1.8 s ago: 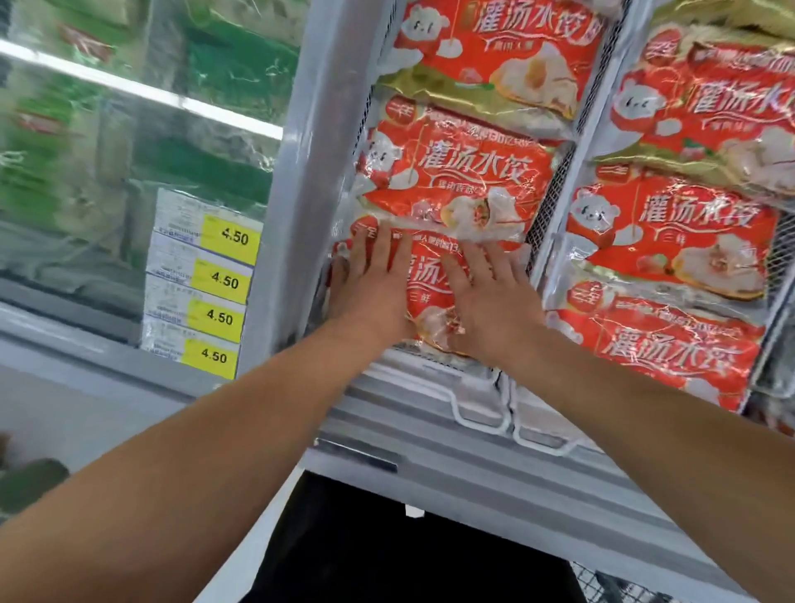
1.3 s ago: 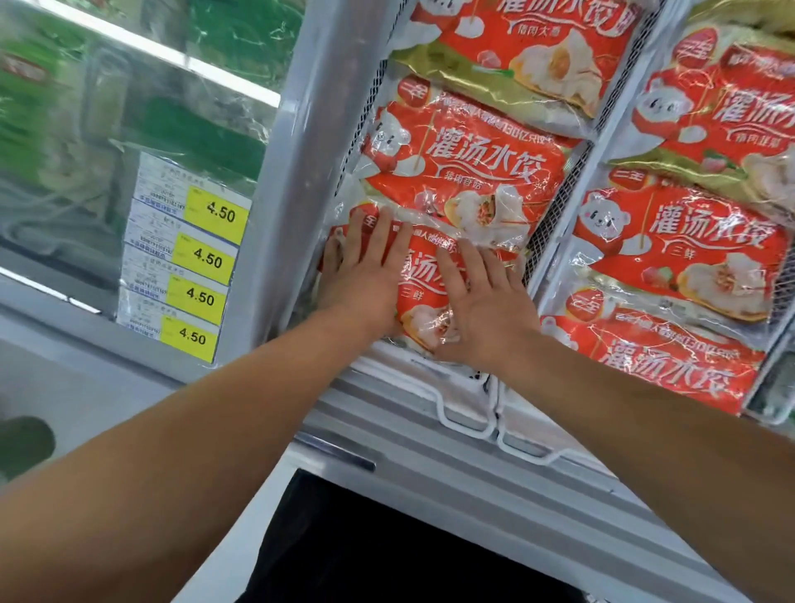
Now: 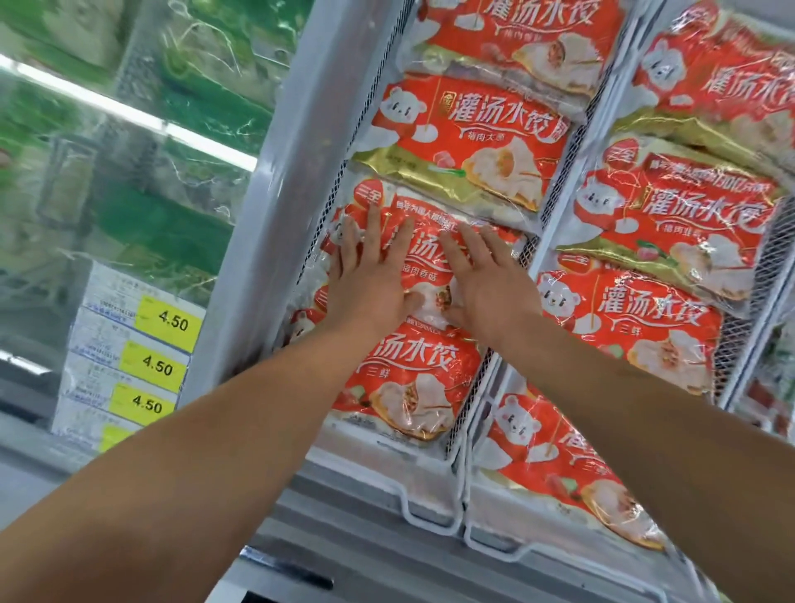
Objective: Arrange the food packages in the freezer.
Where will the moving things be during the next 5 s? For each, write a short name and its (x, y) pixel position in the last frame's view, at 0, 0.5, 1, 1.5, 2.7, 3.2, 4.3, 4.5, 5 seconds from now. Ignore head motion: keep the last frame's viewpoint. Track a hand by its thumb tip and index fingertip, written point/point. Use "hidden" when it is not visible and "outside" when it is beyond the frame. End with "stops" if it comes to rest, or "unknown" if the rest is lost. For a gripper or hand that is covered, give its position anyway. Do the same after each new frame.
left hand: (420, 289)/(404, 212) (463, 178)/(431, 102) (467, 205)/(436, 96) (489, 86)/(447, 14) (532, 61)/outside (707, 76)/(726, 11) (683, 226)/(673, 164) (646, 286)/(651, 208) (656, 273)/(666, 177)
right hand: (438, 302)/(447, 224) (503, 203)/(515, 153) (488, 207)/(500, 102) (532, 98)/(542, 46) (541, 97)/outside (755, 127)/(786, 84) (684, 247)/(703, 196) (638, 305)/(685, 228) (662, 268)/(717, 198)

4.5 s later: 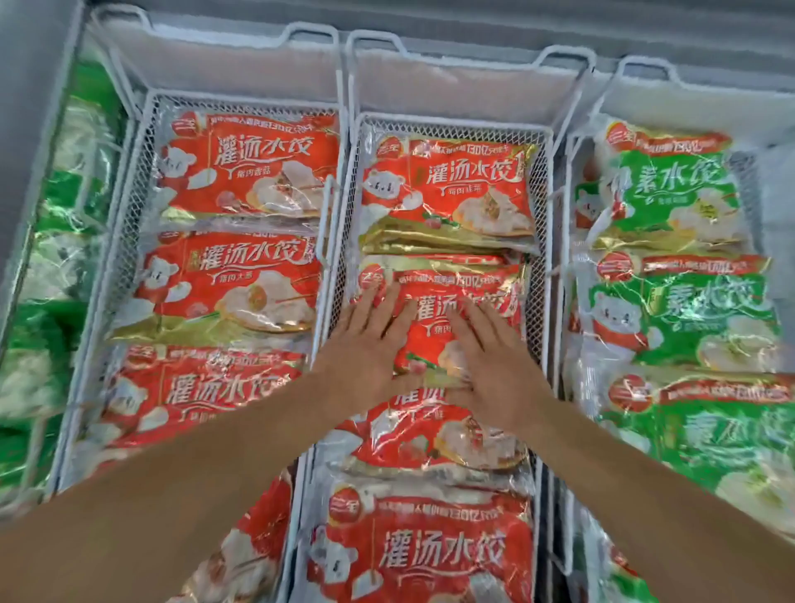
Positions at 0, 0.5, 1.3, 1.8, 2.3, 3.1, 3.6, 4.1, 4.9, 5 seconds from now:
red dumpling bag: (422, 435) (422, 435) (426, 415) (437, 481) (434, 414) (432, 407) (439, 404) stops
left hand: (426, 371)/(411, 295) (437, 352)/(420, 261) (392, 456)/(370, 390) (391, 471)/(364, 489) (416, 449)/(414, 358) (422, 459)/(424, 349) (412, 497)/(417, 407) outside/(421, 525) outside/(716, 576) outside/(724, 574)
right hand: (433, 387)/(451, 303) (444, 344)/(472, 267) (450, 430)/(478, 409) (502, 459)/(525, 488) (453, 459)/(460, 376) (448, 463)/(468, 369) (454, 542)/(464, 462) outside/(457, 520) outside/(756, 560) outside/(762, 561)

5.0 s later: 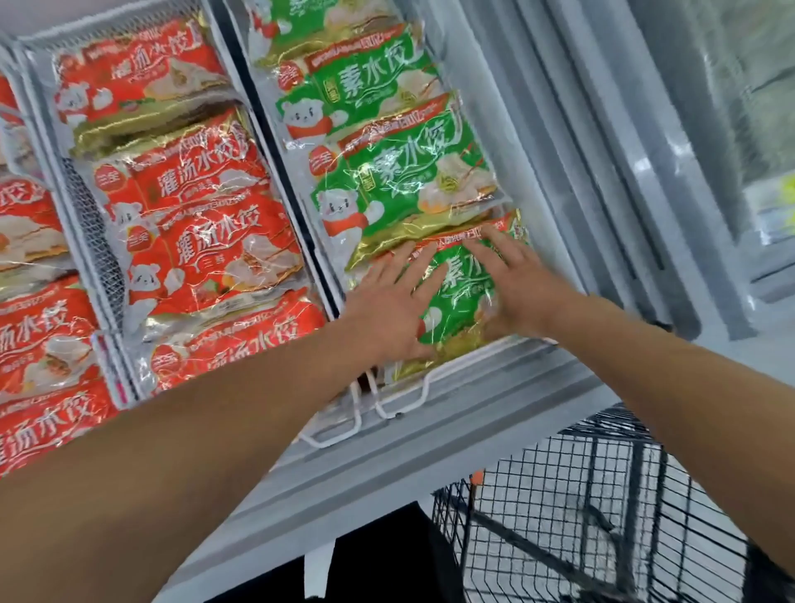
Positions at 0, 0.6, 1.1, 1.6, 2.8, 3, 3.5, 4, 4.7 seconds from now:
green dumpling bag: (317, 19) (317, 19) (317, 19) (317, 19) outside outside (330, 10) outside (327, 3)
left hand: (439, 350)/(444, 258) (409, 240)/(380, 161) (401, 235)/(365, 141) (344, 122)/(314, 53) (319, 45)/outside (328, 35)/outside (282, 22)/(279, 16) (310, 5)/outside (330, 43)/outside
right hand: (480, 333)/(467, 236) (446, 233)/(452, 160) (427, 222)/(417, 119) (378, 109)/(369, 30) (344, 45)/outside (352, 40)/outside outside/(363, 9) (354, 5)/outside (360, 34)/outside

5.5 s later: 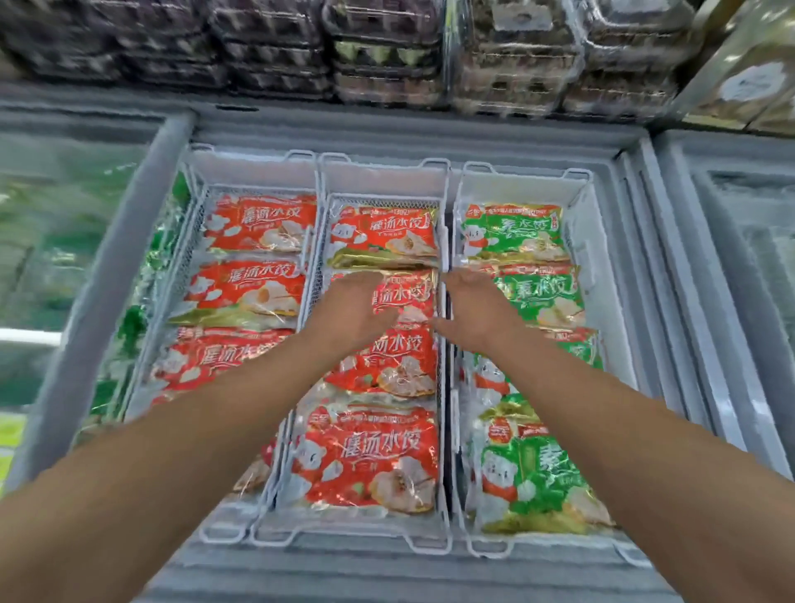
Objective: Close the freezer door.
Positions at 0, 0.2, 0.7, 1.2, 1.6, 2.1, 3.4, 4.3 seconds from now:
sliding glass freezer door: (62, 286) (62, 286) (62, 286) outside outside outside (426, 383) (430, 379)
left hand: (396, 309)/(379, 273) (298, 357)/(286, 308) outside outside (1, 535)/outside (149, 558)/(144, 469) (546, 579)/(601, 506) (562, 567)/(566, 487)
right hand: (427, 322)/(446, 276) (341, 371)/(359, 312) (47, 472)/(64, 394) outside/(8, 427) (6, 518)/(40, 436) (201, 512)/(216, 447) (599, 552)/(658, 509) (610, 555)/(656, 506)

